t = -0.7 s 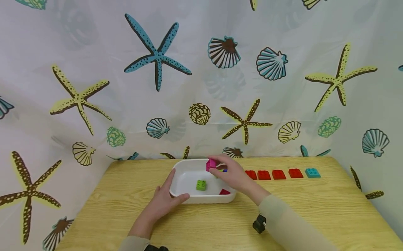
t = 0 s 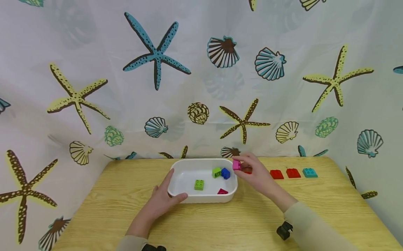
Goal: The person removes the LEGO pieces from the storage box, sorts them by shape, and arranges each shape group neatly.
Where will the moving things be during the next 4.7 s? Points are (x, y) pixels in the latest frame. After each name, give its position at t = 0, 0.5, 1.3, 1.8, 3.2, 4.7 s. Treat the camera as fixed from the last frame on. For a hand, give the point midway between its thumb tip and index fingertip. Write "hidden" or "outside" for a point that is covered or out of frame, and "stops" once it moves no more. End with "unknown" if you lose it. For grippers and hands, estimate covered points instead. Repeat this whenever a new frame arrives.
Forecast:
pink square LEGO brick: (237, 165) (248, 173) (251, 187) (250, 189) (249, 193) (249, 193)
right hand: (219, 161) (232, 168) (233, 182) (232, 184) (233, 172) (200, 165)

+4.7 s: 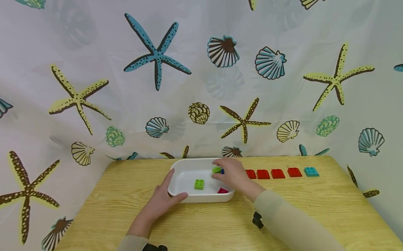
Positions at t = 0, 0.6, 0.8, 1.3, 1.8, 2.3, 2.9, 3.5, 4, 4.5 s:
lime green square LEGO brick: (217, 171) (217, 171) (217, 171) (216, 173) (216, 174) (215, 174) (214, 174) (219, 171) (235, 170) (252, 173)
right hand: (201, 165) (200, 166) (200, 167) (200, 171) (200, 171) (200, 171) (200, 169) (206, 167) (220, 165) (235, 168)

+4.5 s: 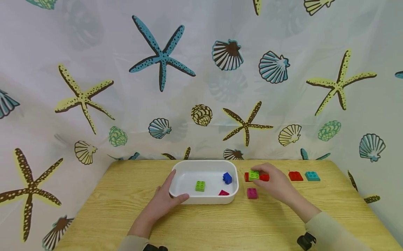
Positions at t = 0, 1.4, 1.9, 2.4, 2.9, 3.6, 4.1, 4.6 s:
lime green square LEGO brick: (254, 176) (270, 191) stops
right hand: (237, 170) (251, 185) (249, 186) (249, 186) (249, 186) (249, 183) (234, 170) (207, 167)

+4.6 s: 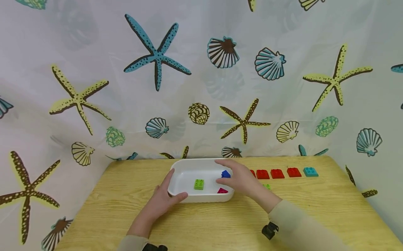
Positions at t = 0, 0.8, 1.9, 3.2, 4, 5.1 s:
lime green square LEGO brick: (199, 184) (199, 184) (199, 184) (199, 185) (199, 183) (217, 171)
right hand: (205, 165) (186, 171) (187, 177) (188, 180) (187, 177) (203, 167)

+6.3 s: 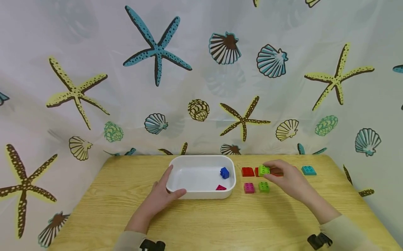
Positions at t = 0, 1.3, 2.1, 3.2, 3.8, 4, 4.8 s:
lime green square LEGO brick: (264, 171) (283, 182) (280, 186) stops
right hand: (246, 165) (263, 176) (261, 179) (259, 168) (229, 160) (221, 160) (209, 166)

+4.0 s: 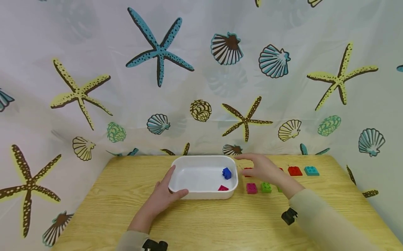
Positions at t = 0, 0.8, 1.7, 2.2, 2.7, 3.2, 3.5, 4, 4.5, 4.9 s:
dark blue square LEGO brick: (227, 174) (227, 174) (226, 173) (226, 172) (224, 170) (226, 165) (229, 164) (239, 165) (256, 166) (275, 167)
right hand: (223, 161) (211, 166) (211, 170) (211, 170) (209, 167) (211, 161) (215, 159) (225, 160) (241, 160) (257, 161)

